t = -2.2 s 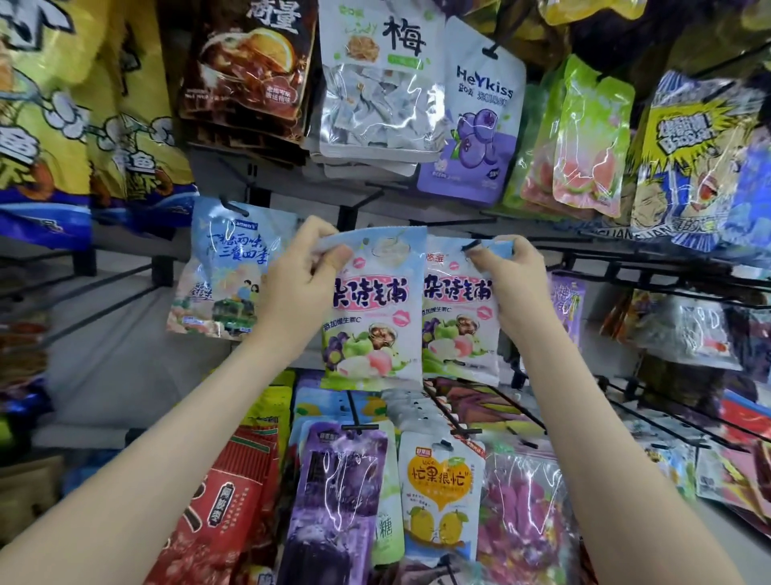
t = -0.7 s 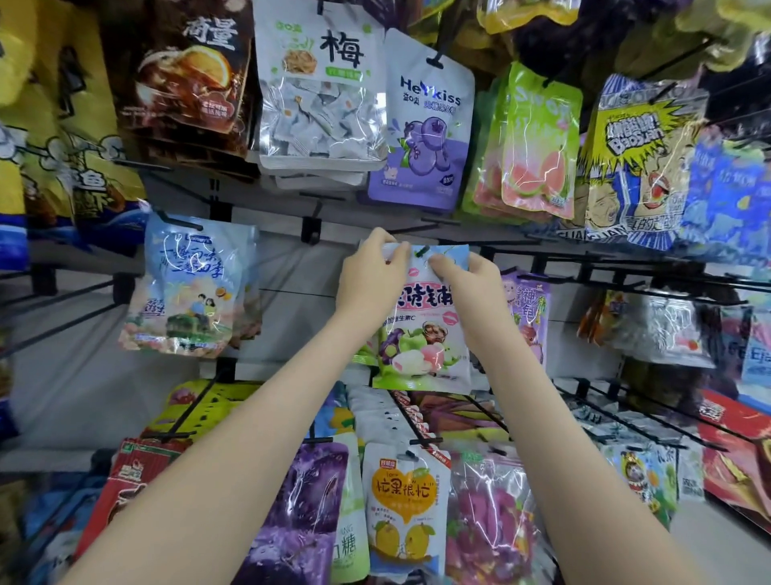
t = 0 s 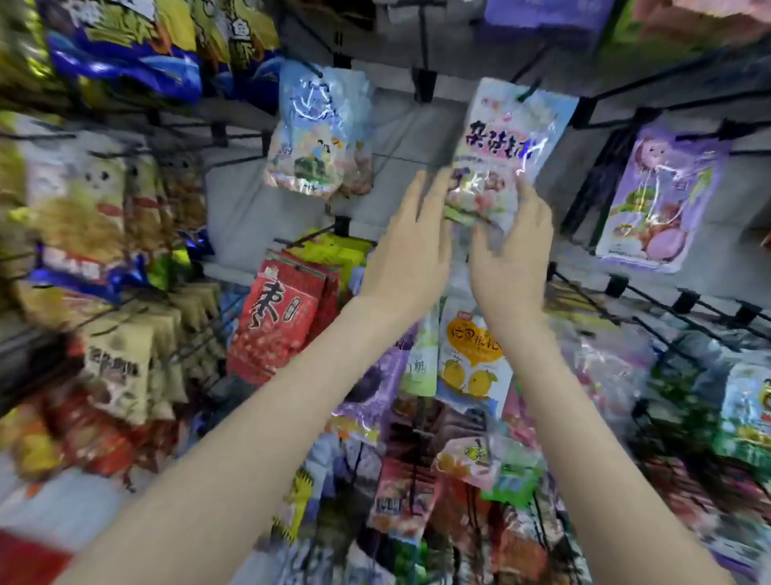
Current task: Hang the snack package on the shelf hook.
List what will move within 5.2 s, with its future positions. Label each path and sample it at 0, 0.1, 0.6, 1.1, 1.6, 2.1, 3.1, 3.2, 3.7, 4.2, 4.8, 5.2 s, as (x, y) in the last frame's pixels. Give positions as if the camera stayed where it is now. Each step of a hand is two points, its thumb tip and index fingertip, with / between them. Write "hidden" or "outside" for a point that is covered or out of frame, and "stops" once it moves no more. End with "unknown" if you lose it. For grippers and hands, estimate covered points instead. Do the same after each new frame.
red MINI sour candy packet: hidden hidden hidden hidden hidden hidden outside outside (104, 401) (260, 218) (424, 147) (414, 143)
red MINI sour candy packet: hidden hidden hidden hidden hidden hidden hidden hidden (20, 417) (147, 174) (289, 104) (279, 107)
red MINI sour candy packet: hidden hidden hidden hidden hidden hidden hidden hidden outside (66, 180) (221, 107) (214, 115)
left hand: (444, 222)/(442, 163) (400, 315)/(399, 259) outside outside outside outside outside outside (23, 419)/(19, 421) (125, 187)/(108, 182) (259, 108)/(264, 106) (250, 114)/(255, 111)
right hand: (480, 222)/(520, 184) (420, 298)/(443, 256) outside outside outside outside outside outside/(214, 551) (107, 351)/(108, 334) (267, 151)/(264, 147) (436, 62)/(439, 78) (428, 66)/(431, 81)

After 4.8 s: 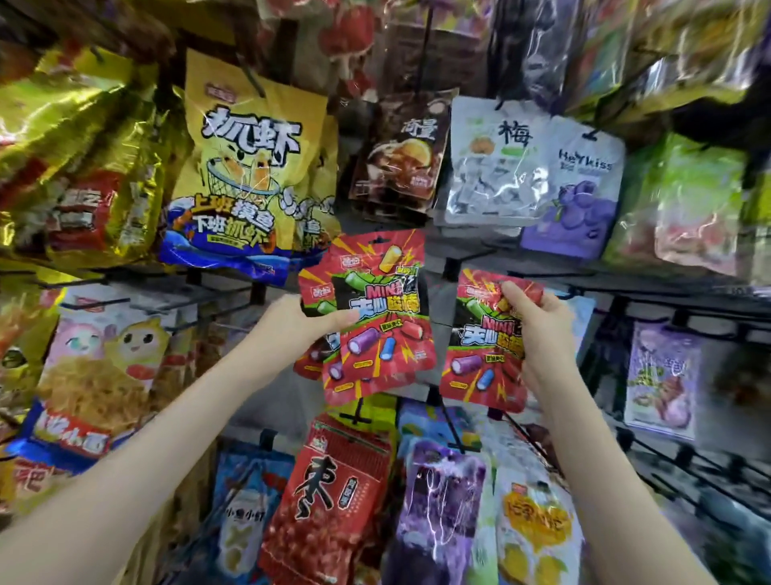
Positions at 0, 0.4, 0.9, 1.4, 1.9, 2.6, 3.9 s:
red MINI sour candy packet: (489, 341) (476, 335) (539, 352) (637, 370) (646, 376) (604, 363) hidden
red MINI sour candy packet: (383, 308) (366, 304) (450, 313) (540, 348) (543, 353) (524, 370) (672, 373)
red MINI sour candy packet: (323, 308) (308, 310) (391, 314) (476, 339) (481, 345) (460, 373) (571, 375)
left hand: (361, 312)/(357, 306) (345, 312)/(340, 305) (430, 318)/(428, 308) (511, 348)/(494, 357) (517, 358)/(508, 356) (503, 376)/(487, 375) (579, 359)/(565, 356)
right hand: (498, 282)/(501, 293) (487, 281)/(490, 292) (553, 296)/(553, 311) (666, 323)/(666, 337) (668, 323)/(669, 337) (621, 336)/(630, 335) (666, 319)/(670, 334)

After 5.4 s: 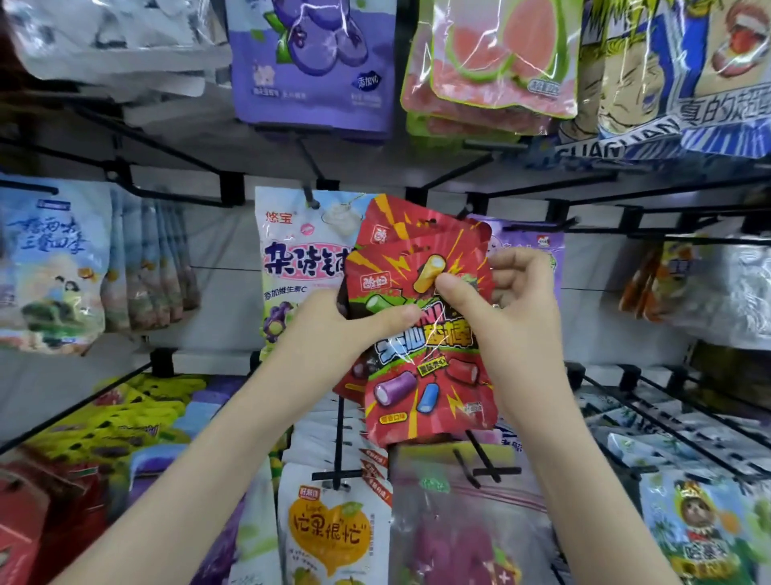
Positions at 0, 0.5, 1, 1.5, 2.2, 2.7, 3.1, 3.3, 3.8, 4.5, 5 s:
red MINI sour candy packet: (424, 338) (417, 359) (381, 388) (419, 345) (443, 307) (439, 300) (425, 296) hidden hidden hidden hidden
red MINI sour candy packet: (392, 235) (373, 244) (330, 260) (319, 283) (265, 296) (255, 308) (299, 318) (357, 309) (436, 287) (439, 291) (420, 286)
left hand: (422, 309)/(415, 303) (380, 292)/(369, 335) (350, 315)/(347, 349) (327, 267)/(336, 315) (250, 284)/(287, 303) (247, 289)/(284, 310) (285, 277)/(305, 325) (347, 284)/(318, 336) (439, 288)/(424, 195) (423, 291)/(421, 231) (391, 318)/(398, 256)
right hand: (434, 273)/(487, 256) (434, 297)/(452, 263) (383, 291)/(378, 286) (433, 253)/(428, 251) (464, 201)/(458, 191) (463, 218)/(446, 214) (473, 202)/(469, 206) (423, 233)/(434, 221) (464, 201)/(462, 194) (471, 235)/(476, 217) (428, 293)/(441, 234)

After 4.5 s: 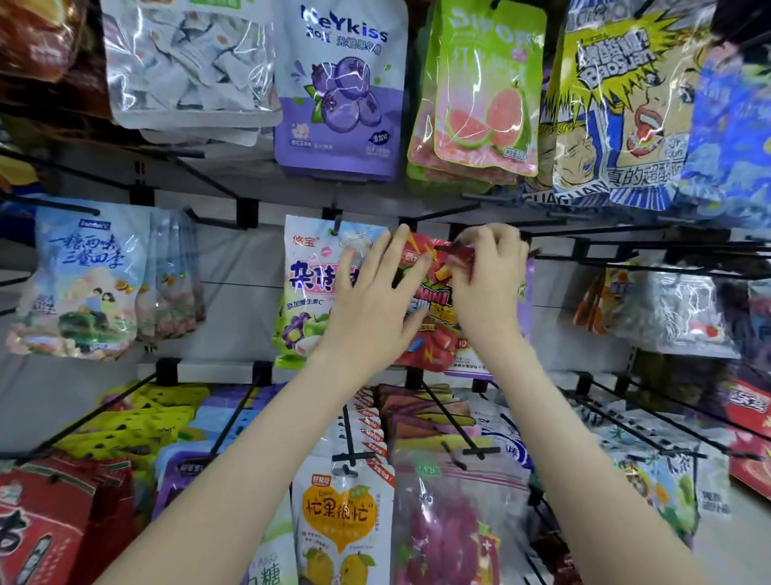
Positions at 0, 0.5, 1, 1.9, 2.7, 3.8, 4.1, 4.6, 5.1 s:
red MINI sour candy packet: (434, 304) (413, 298) (416, 279) stops
left hand: (418, 305)/(416, 256) (391, 327)/(397, 276) outside outside outside outside outside outside outside
right hand: (457, 260)/(460, 246) (421, 307)/(431, 258) outside outside outside outside outside outside outside

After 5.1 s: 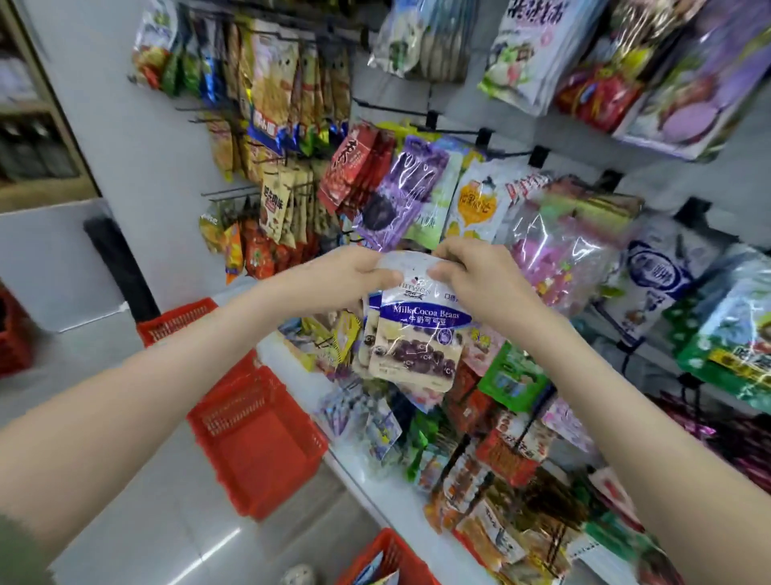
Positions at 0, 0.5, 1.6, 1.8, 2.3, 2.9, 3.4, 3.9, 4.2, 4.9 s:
Milk Cocoa Beans pouch: (419, 323) (456, 29) (690, 56) outside outside outside outside outside outside hidden
Milk Cocoa Beans pouch: hidden hidden (637, 100) (662, 83) (688, 87) (678, 96) (652, 100) (668, 115) (676, 117) outside
Milk Cocoa Beans pouch: hidden hidden hidden hidden hidden hidden hidden hidden (610, 117) (634, 107)
left hand: (407, 272)/(380, 297) outside (680, 29)/(648, 68) (684, 19)/(637, 41) (714, 19)/(657, 46) (697, 34)/(644, 59) (661, 31)/(619, 72) (682, 41)/(664, 76) (656, 70)/(638, 86) (655, 34)/(645, 70)
right hand: (429, 263)/(434, 272) outside outside/(760, 18) outside outside outside outside (700, 50)/(706, 54) (715, 69)/(712, 54) outside

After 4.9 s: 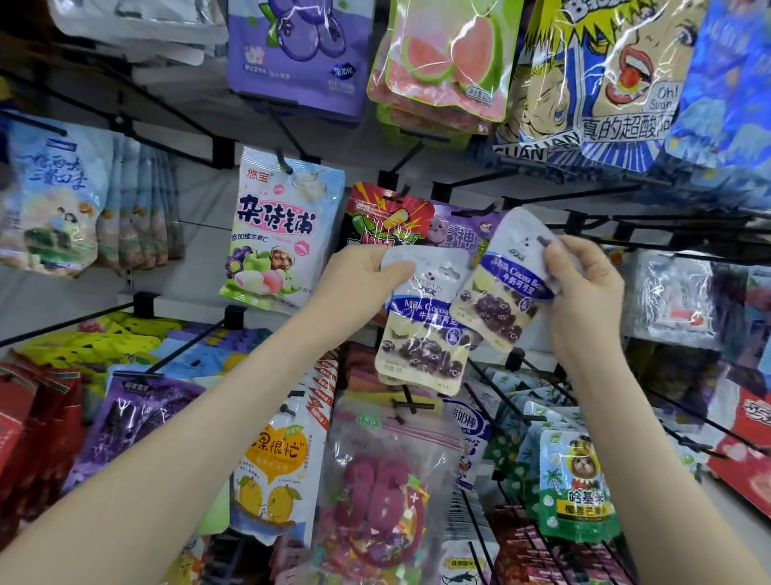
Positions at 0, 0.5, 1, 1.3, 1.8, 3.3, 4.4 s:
Milk Cocoa Beans pouch: (508, 280) (570, 266) (534, 263) (534, 263) (534, 263) hidden hidden
Milk Cocoa Beans pouch: (425, 320) (448, 305) (437, 307) (433, 303) (307, 314) (531, 256) (570, 272)
Milk Cocoa Beans pouch: hidden (456, 237) (443, 241) (395, 240) (311, 238) (402, 282) (494, 298)
left hand: (422, 259)/(415, 280) (433, 238)/(442, 252) (428, 241)/(419, 258) (421, 244)/(414, 265) (279, 244)/(281, 276) (400, 219)/(413, 232) (494, 238)/(504, 252)
right hand: (548, 247)/(551, 244) (607, 219)/(596, 213) (569, 241)/(588, 239) (474, 258)/(479, 284) (340, 271)/(352, 261) (565, 204)/(568, 203) (591, 226)/(577, 223)

